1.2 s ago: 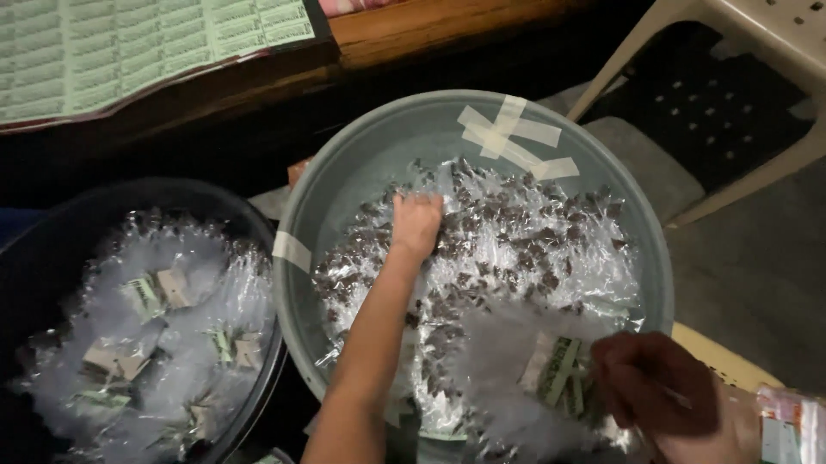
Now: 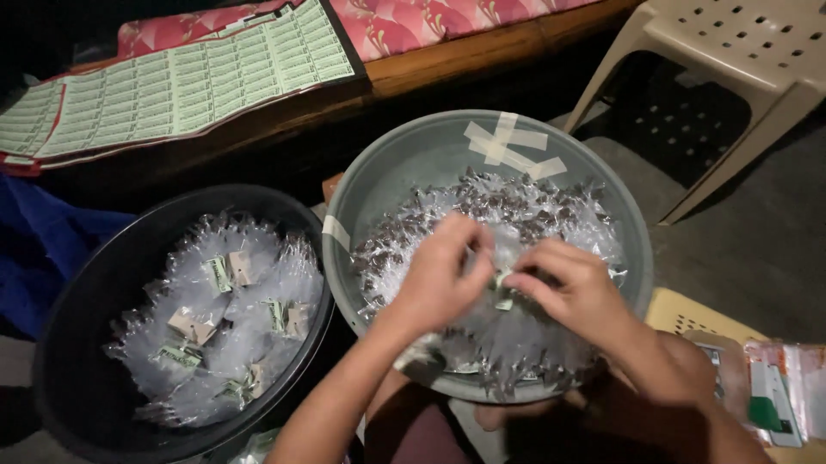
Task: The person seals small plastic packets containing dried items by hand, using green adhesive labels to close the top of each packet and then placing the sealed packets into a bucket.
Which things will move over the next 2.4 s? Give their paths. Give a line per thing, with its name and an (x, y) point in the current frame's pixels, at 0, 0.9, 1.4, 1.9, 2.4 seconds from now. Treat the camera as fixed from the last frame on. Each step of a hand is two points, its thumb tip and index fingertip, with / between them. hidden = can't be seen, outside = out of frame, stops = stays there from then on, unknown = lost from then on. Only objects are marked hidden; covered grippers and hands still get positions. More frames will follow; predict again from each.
left hand: (491, 260)/(492, 254) (490, 283)/(499, 253) (500, 260)/(504, 266) (523, 275)/(527, 278) (519, 273)/(523, 242)
right hand: (508, 276)/(510, 267) (491, 257)/(491, 252) (506, 270)/(524, 240) (533, 266)/(520, 252) (526, 262)/(519, 265)

